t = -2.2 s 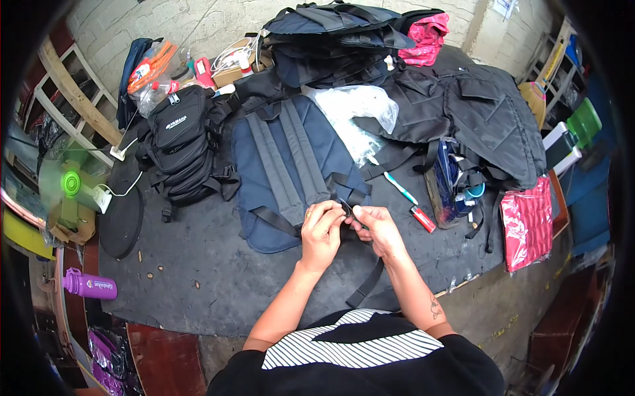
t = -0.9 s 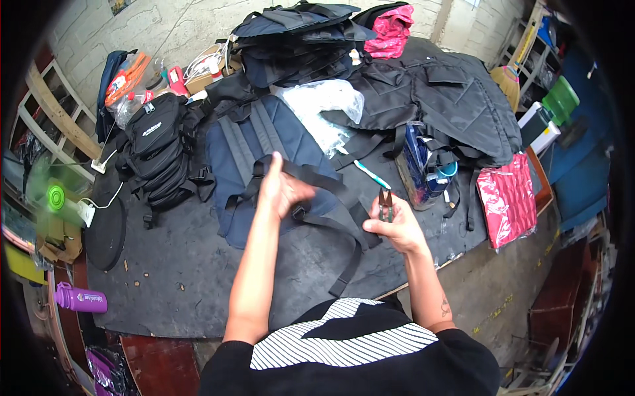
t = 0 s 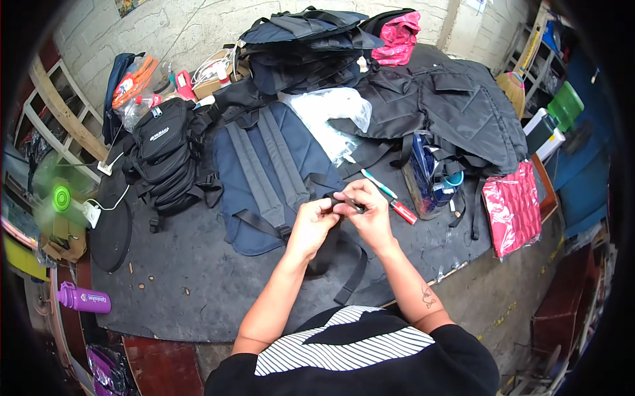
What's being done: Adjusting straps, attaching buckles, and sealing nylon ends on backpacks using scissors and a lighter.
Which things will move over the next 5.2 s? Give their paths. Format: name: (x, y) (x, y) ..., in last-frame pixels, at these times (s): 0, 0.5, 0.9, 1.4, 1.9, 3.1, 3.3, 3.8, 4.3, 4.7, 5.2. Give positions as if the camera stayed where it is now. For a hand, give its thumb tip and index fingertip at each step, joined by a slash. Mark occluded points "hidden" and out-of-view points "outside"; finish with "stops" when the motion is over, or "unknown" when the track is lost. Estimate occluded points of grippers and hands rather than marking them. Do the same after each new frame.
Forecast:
teal thread snips: (352, 205) (367, 204) (373, 196) (377, 185) (361, 194) (349, 207) (371, 183) (373, 185) (378, 193) (365, 193) (369, 194)
black nylon backpack strap: (330, 238) (332, 238) (325, 235) (336, 236) (333, 235) (310, 259) (315, 265) (319, 263) (313, 259) (320, 257) (316, 254)
left hand: (338, 213)/(347, 209) (342, 211)/(350, 212) (340, 210)/(347, 205) (345, 216)/(346, 220) (332, 199)/(334, 199) (333, 210)/(328, 214) (338, 212)/(332, 217) (338, 214)/(333, 218) (333, 209)/(335, 211) (336, 207)/(337, 202) (330, 207)/(332, 204)
right hand: (340, 204)/(342, 197) (348, 203)/(351, 189) (354, 194)/(355, 197) (359, 186)/(365, 186) (337, 202)/(348, 188) (342, 205)/(341, 198) (360, 184)/(360, 186) (354, 193)/(355, 192) (382, 184)/(380, 199) (343, 207)/(342, 198) (346, 199)/(347, 195)

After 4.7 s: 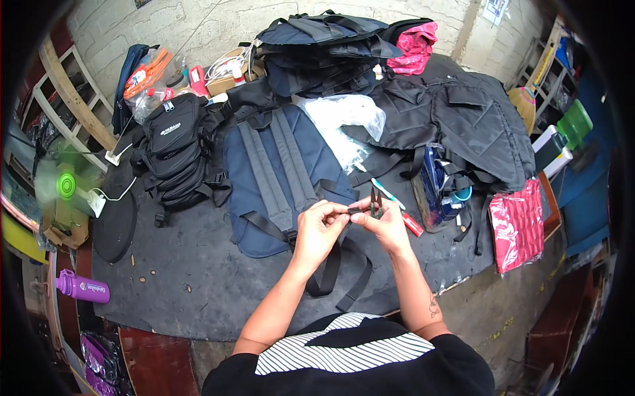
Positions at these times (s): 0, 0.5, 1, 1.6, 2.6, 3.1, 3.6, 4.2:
teal thread snips: (376, 204) (380, 205) (366, 219) (362, 219) (387, 240) stops
teal and white toothbrush: (386, 193) (386, 193) (386, 193) (386, 193) (386, 193) (367, 179) (455, 180) (474, 207)
black nylon backpack strap: (331, 267) (328, 266) (331, 270) (332, 271) (283, 284) stops
left hand: (346, 215)/(347, 210) (340, 214)/(342, 212) (343, 217)/(345, 214) (347, 219)/(350, 217) (289, 245)/(288, 228) (290, 220)/(291, 213) outside outside
right hand: (353, 216)/(352, 207) (356, 208)/(358, 204) (351, 213)/(357, 208) (357, 215)/(361, 211) (407, 214)/(414, 206) (399, 202)/(399, 194) (481, 207)/(485, 203) (507, 221)/(505, 214)

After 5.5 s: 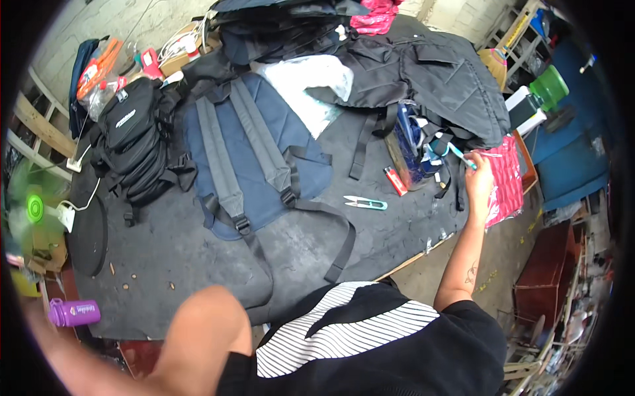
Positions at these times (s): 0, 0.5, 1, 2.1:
teal and white toothbrush: (461, 156) (449, 169) stops
right hand: (466, 164)/(463, 154) (453, 187)/(454, 178) (448, 189)/(449, 182) (448, 189)/(449, 183)

